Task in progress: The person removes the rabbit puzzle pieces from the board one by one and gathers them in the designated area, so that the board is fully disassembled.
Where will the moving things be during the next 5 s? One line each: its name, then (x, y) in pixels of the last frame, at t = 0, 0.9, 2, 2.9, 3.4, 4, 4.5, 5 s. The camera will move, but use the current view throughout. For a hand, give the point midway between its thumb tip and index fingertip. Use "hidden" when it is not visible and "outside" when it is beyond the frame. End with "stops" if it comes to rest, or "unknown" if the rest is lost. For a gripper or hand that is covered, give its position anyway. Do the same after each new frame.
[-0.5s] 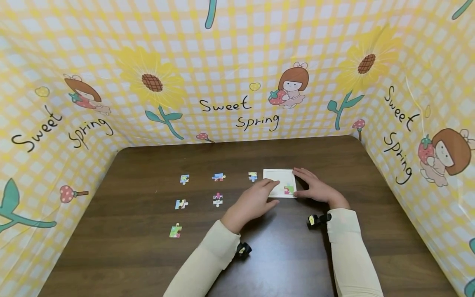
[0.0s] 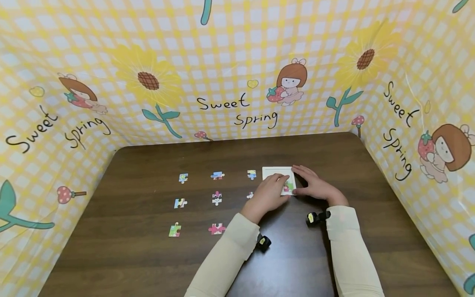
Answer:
green and pink puzzle piece: (289, 187) (289, 189) (289, 187) (290, 186) (288, 192) (268, 217) (258, 225) (257, 224)
left hand: (281, 184) (281, 185) (280, 182) (278, 181) (276, 188) (257, 211) (248, 219) (247, 218)

